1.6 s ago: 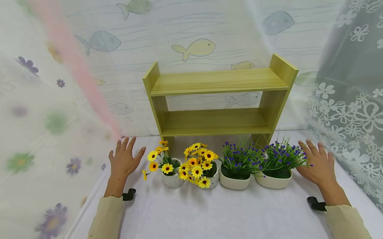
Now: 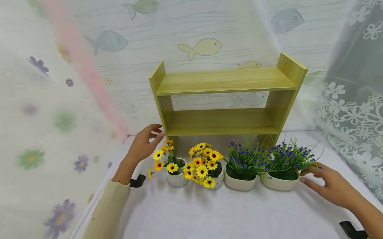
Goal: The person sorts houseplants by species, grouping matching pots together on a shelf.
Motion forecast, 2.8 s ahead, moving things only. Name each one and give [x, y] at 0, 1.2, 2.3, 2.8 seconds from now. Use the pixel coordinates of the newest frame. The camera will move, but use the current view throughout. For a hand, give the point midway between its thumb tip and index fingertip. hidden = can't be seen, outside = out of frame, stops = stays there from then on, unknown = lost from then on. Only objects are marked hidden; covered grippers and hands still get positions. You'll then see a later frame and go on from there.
purple flowers in oval cream pot: [282, 171] [296, 159] [287, 118] [258, 95]
right hand: [298, 177] [305, 173] [301, 127] [275, 105]

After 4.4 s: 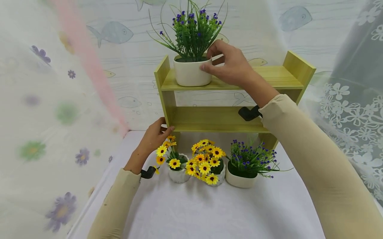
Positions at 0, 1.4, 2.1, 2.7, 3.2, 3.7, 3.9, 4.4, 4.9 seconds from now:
purple flowers in oval cream pot: [243, 169] [243, 169] [243, 169] [245, 169] [248, 168] [251, 161] [254, 150] [271, 111] [278, 67]
right hand: [203, 62] [253, 158] [248, 182] [248, 181] [253, 181] [258, 175] [263, 167] [282, 130] [289, 83]

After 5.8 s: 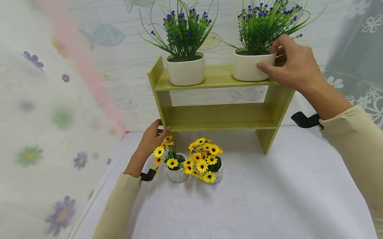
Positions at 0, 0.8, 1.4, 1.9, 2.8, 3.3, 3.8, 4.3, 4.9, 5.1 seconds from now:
dense yellow daisies in round white pot: [209, 163] [209, 163] [209, 163] [209, 163] [209, 164] [210, 163] [214, 156] [220, 139] [227, 127] [228, 124]
right hand: [266, 59] [265, 96] [230, 152] [222, 166] [217, 173] [220, 172] [222, 165] [230, 149] [237, 137] [237, 134]

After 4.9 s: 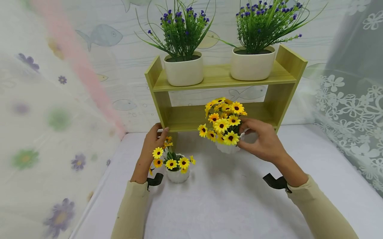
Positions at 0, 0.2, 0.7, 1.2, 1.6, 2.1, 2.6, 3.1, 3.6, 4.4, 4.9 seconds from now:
dense yellow daisies in round white pot: [226, 127] [227, 124] [230, 116] [228, 111] [227, 108] [226, 105] stops
sparse yellow daisies in round white pot: [175, 164] [175, 164] [175, 164] [175, 164] [175, 164] [175, 164] [175, 164] [175, 164] [174, 164] [175, 163] [182, 152]
right hand: [237, 138] [237, 135] [240, 127] [236, 118] [234, 110] [237, 118] [223, 138] [191, 167] [178, 167] [177, 166] [184, 152]

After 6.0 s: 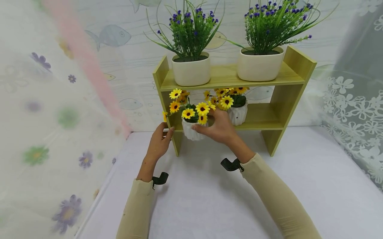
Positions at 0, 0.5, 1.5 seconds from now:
sparse yellow daisies in round white pot: [191, 117] [191, 111] [192, 109]
right hand: [194, 123] [195, 115] [210, 130]

